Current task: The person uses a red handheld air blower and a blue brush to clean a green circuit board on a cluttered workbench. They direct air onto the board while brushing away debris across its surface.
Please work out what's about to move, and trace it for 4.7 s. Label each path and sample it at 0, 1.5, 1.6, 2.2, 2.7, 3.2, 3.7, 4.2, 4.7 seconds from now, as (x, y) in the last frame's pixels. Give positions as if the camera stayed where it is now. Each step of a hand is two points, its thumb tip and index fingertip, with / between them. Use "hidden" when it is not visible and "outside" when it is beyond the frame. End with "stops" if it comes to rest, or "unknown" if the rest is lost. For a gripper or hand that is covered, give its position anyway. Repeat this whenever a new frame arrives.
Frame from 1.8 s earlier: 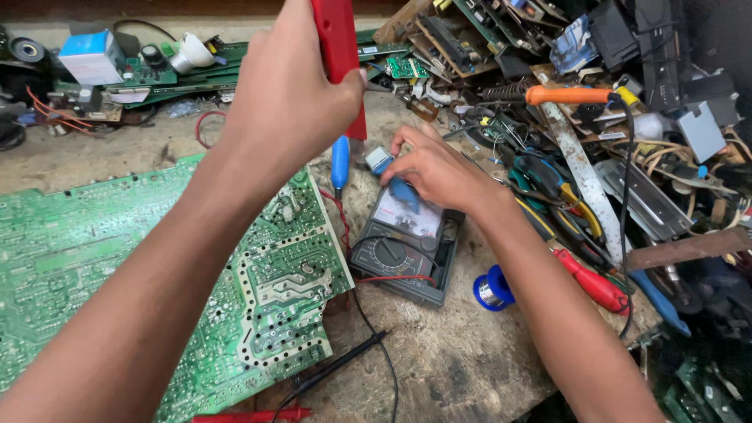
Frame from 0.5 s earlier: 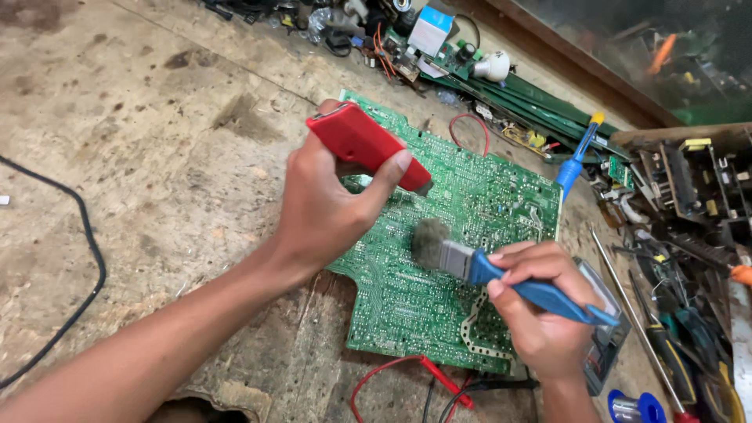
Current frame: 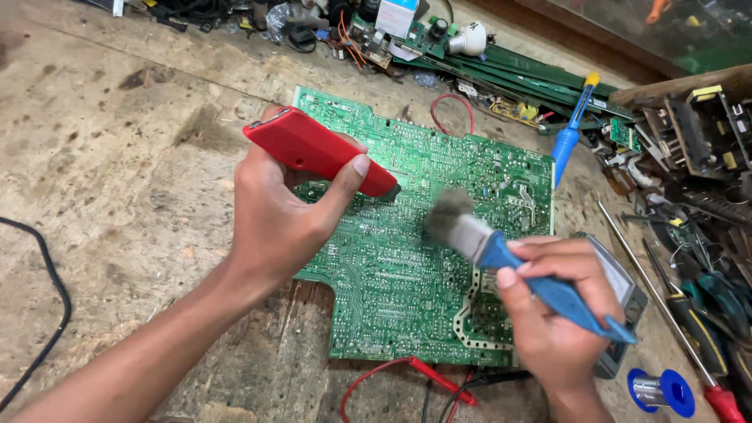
red utility knife: (320, 150) (313, 149) (316, 149) (322, 158) (326, 163) (343, 173) (342, 173) (345, 174) (340, 169)
blue-handled brush: (517, 266) (530, 252) (502, 270) (513, 258) (500, 272) (517, 262) (515, 265) (510, 268) (507, 273)
left hand: (364, 166)/(345, 140) (353, 163)/(324, 136) (356, 161)/(324, 139) (364, 171)/(334, 147) (363, 176)/(334, 146) (377, 192)/(351, 155) (376, 191)/(353, 155) (377, 194)/(356, 164) (371, 188)/(350, 158)
right hand: (504, 272)/(528, 269) (521, 252)/(545, 258) (494, 280)/(519, 276) (506, 258)/(519, 261) (499, 282)/(511, 272) (523, 252)/(535, 259) (496, 260)/(508, 251) (496, 265)/(511, 260) (492, 270)/(507, 265)

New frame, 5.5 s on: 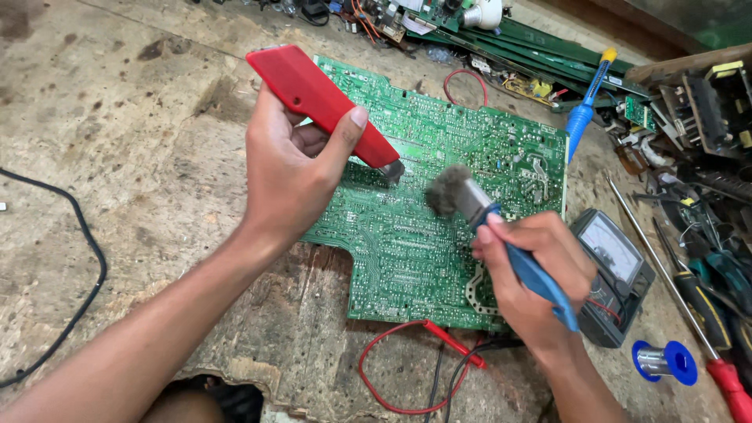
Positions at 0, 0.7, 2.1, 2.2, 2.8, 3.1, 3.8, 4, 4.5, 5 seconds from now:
red utility knife: (325, 108) (321, 100) (350, 114) (349, 115) (325, 104) stops
blue-handled brush: (499, 235) (520, 225) (515, 180) (512, 181) (478, 203) (468, 244) (483, 231) (491, 223) (526, 191) (458, 275)
left hand: (362, 117)/(327, 89) (360, 113)/(323, 87) (389, 139)/(350, 104) (389, 139)/(350, 104) (364, 117)/(319, 90) (358, 113)/(322, 86) (358, 113)/(325, 88) (358, 113)/(321, 89) stops
right hand: (484, 231)/(495, 234) (507, 224)/(514, 216) (506, 175)/(508, 163) (499, 178)/(507, 164) (463, 204)/(471, 200) (448, 236)/(458, 233) (465, 221)/(476, 230) (473, 223)/(482, 225) (508, 182)/(522, 186) (442, 276)/(449, 275)

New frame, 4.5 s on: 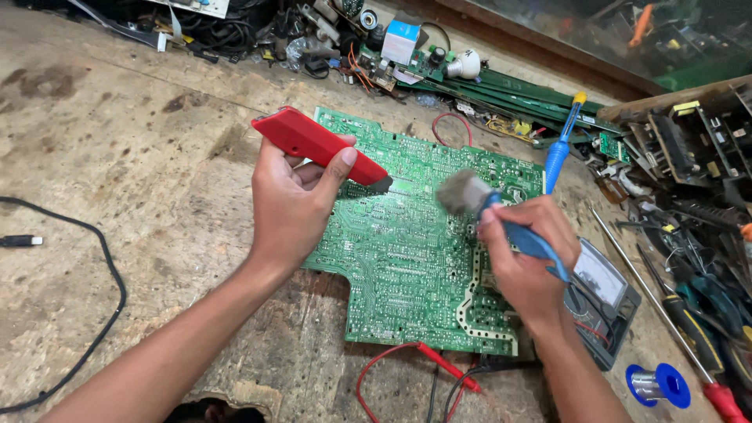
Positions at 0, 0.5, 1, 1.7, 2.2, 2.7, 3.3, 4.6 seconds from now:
red utility knife: (323, 148) (321, 146) (324, 149) (337, 155) (342, 160) (343, 161) (337, 156) (339, 155)
blue-handled brush: (503, 219) (444, 295) (479, 246) (489, 226) (495, 219) (487, 222) stops
left hand: (350, 155)/(319, 134) (349, 153)/(318, 134) (352, 158)/(325, 138) (365, 167)/(344, 147) (371, 173)/(347, 152) (370, 172)/(346, 151) (367, 171)/(347, 145) (369, 174)/(341, 147)
right hand: (487, 211)/(499, 214) (430, 296)/(436, 295) (469, 245)/(474, 241) (487, 220)/(482, 211) (476, 217)/(490, 202) (472, 221)/(476, 208) stops

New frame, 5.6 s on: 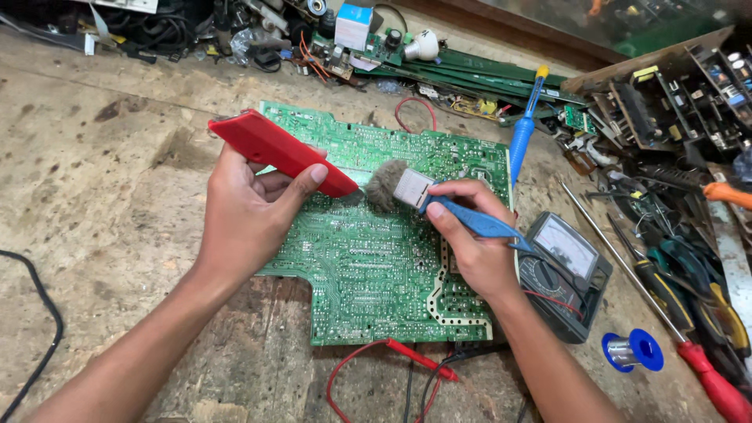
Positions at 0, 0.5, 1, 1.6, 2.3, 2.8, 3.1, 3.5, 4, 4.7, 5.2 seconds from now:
red utility knife: (286, 154) (289, 158) (293, 159) (288, 159) (284, 156) (258, 143) (264, 152) (272, 148) (277, 154) stops
blue-handled brush: (445, 210) (450, 209) (449, 209) (447, 212) (445, 210) (457, 211) (477, 212) (451, 227) (441, 231) stops
left hand: (320, 170)/(289, 146) (324, 175)/(293, 149) (326, 174)/(293, 150) (322, 171)/(287, 149) (315, 168)/(283, 145) (287, 153)/(244, 126) (298, 164)/(263, 140) (297, 162)/(278, 134) (300, 166)/(277, 141) (300, 164)/(271, 130) (300, 166)/(274, 134)
right hand: (433, 206)/(432, 192) (439, 204)/(436, 191) (436, 203)/(435, 192) (433, 207)/(433, 192) (433, 208)/(433, 195) (447, 204)/(446, 195) (462, 216)/(457, 180) (427, 226)/(433, 205) (418, 225)/(418, 209) stops

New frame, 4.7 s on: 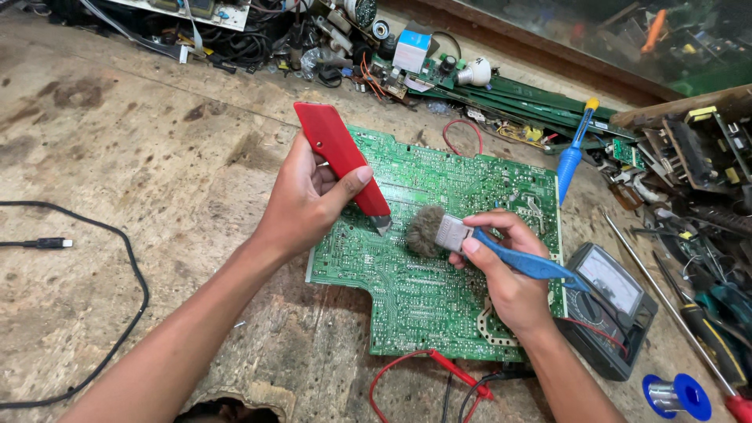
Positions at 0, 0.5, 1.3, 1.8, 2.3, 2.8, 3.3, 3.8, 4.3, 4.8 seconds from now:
red utility knife: (344, 162) (345, 162) (345, 162) (345, 162) (343, 161) (342, 160) (338, 157) (338, 156) (335, 148) (337, 157)
left hand: (366, 174)/(342, 141) (366, 175)/(344, 144) (364, 177)/(344, 143) (363, 178)/(343, 145) (361, 176)/(342, 141) (360, 174)/(340, 140) (358, 171)/(338, 138) (356, 168)/(337, 137) (356, 160)/(329, 116) (353, 162)/(333, 118)

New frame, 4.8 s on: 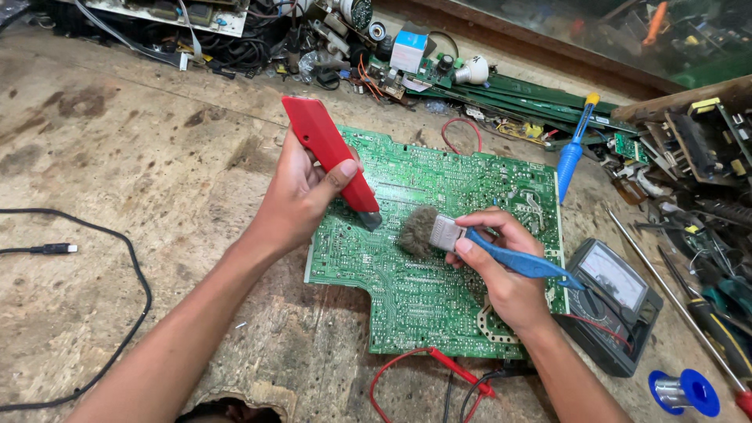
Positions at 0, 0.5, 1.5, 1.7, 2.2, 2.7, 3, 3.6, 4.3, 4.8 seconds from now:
left hand: (348, 162)/(328, 119) (348, 166)/(330, 127) (351, 164)/(332, 125) (352, 166)/(332, 125) (357, 169)/(335, 127) (357, 169)/(335, 128) (359, 169)/(336, 129) stops

